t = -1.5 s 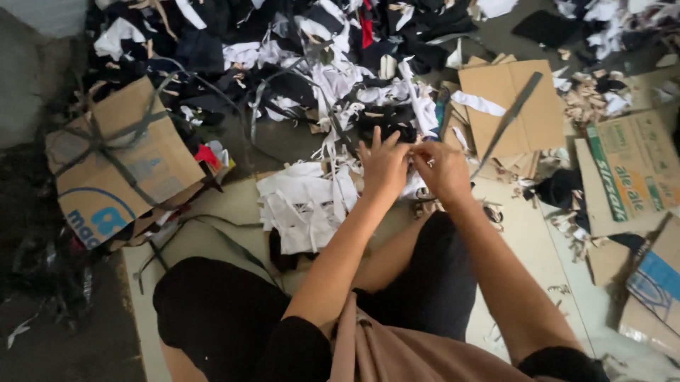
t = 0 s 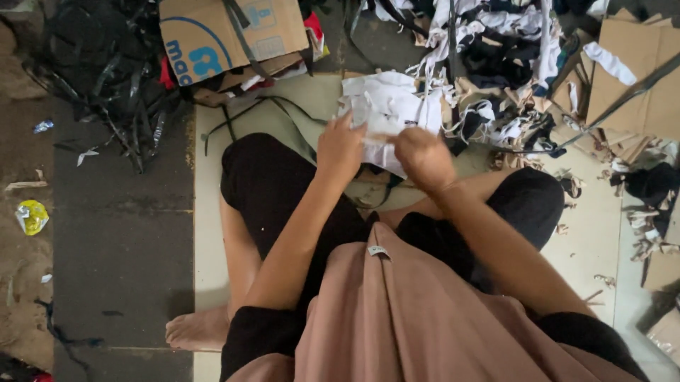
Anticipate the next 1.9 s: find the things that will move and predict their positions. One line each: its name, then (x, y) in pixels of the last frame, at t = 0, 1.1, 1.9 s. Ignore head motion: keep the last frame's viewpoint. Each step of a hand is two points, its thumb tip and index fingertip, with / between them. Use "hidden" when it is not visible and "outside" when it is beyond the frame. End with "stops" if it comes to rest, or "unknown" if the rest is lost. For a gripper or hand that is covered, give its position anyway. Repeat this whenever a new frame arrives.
small white fabric scrap: (364, 127) (360, 153) (375, 154)
left hand: (358, 141)/(365, 128) (348, 187)/(358, 160) (435, 148)/(442, 118)
right hand: (397, 143)/(398, 145) (380, 171)/(362, 162) (498, 114)/(499, 108)

